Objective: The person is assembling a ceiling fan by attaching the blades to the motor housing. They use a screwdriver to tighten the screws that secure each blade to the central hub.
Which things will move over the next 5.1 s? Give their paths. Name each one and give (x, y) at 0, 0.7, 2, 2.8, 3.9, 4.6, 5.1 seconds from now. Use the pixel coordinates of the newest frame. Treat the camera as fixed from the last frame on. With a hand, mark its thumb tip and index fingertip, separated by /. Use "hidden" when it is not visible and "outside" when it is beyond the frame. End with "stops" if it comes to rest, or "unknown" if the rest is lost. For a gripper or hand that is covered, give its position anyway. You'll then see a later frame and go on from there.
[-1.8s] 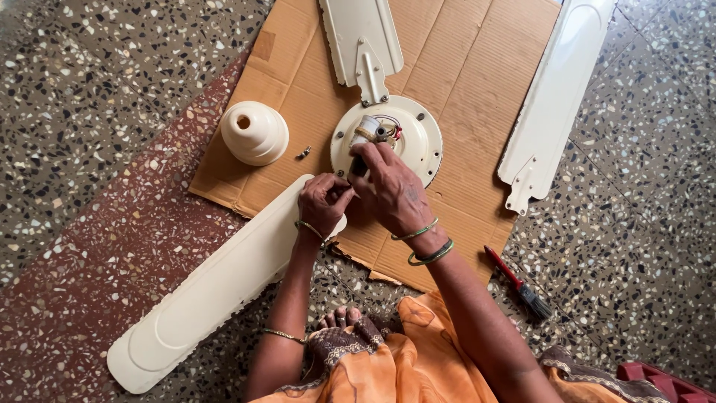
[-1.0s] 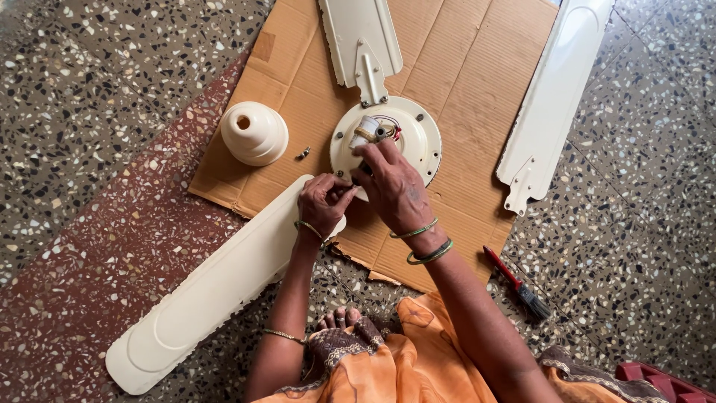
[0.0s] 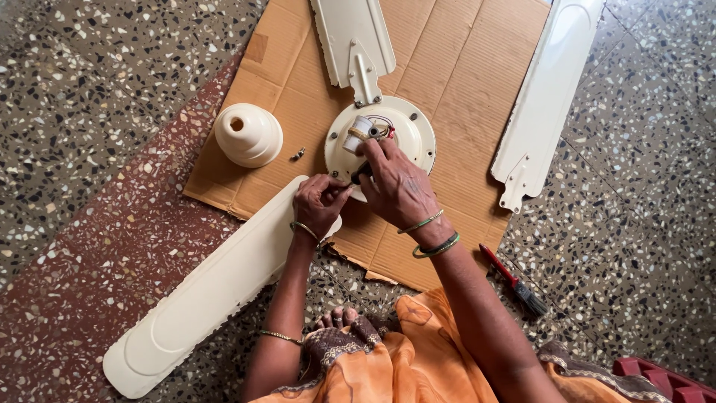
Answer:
right hand: (358, 175)/(365, 152) (355, 173)/(373, 160) (356, 174)/(371, 161) (355, 176)/(362, 153) (354, 179)/(350, 162) (351, 176)/(364, 163) (353, 168)/(368, 151)

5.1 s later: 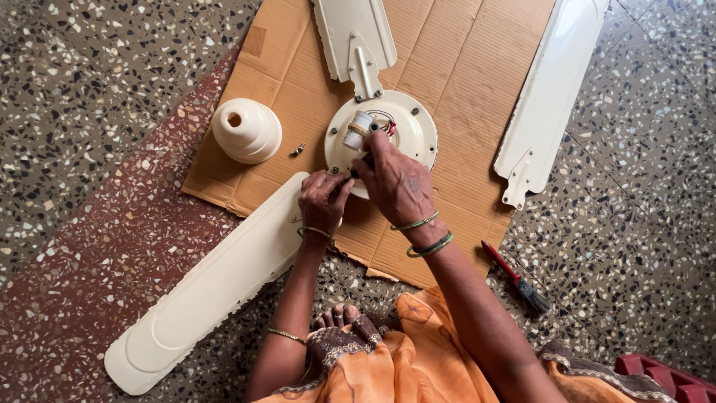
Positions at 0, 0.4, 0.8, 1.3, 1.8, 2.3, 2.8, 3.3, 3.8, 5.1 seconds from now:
right hand: (354, 164)/(369, 146) (351, 168)/(359, 137) (346, 170)/(358, 142) (352, 173)/(356, 136) (359, 175)/(368, 153) (356, 170)/(368, 149) (361, 173)/(368, 150) (361, 176)/(360, 157) (348, 182)/(350, 164) (351, 177)/(349, 155)

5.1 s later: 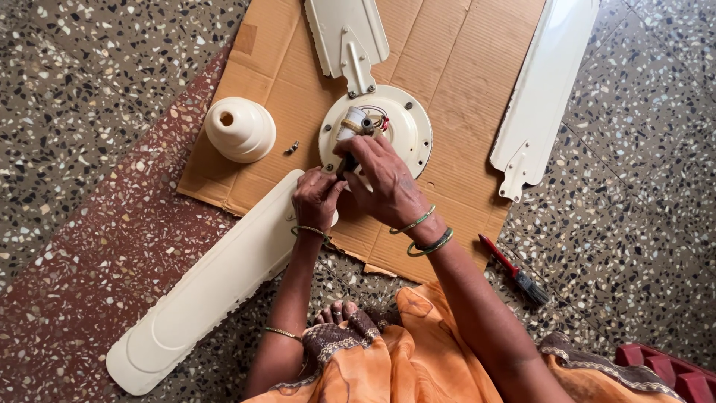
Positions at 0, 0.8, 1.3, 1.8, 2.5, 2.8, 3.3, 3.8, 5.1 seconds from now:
right hand: (345, 174)/(342, 151) (347, 179)/(347, 154) (353, 178)/(348, 140) (345, 177)/(347, 141) (346, 171)/(347, 139) (334, 169)/(359, 152) (338, 169)/(355, 149) (346, 169)/(348, 140) (349, 173)/(344, 143)

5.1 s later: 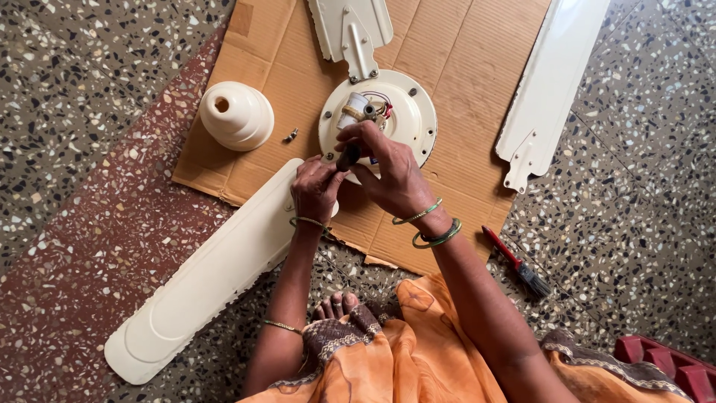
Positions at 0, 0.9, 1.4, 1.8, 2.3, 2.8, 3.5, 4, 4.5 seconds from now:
right hand: (351, 166)/(345, 135) (354, 167)/(343, 127) (345, 168)/(345, 126) (349, 165)/(346, 126) (342, 169)/(349, 128) (343, 165)/(348, 125) (347, 162)/(347, 124) (344, 164)/(345, 124) (346, 159)/(355, 117)

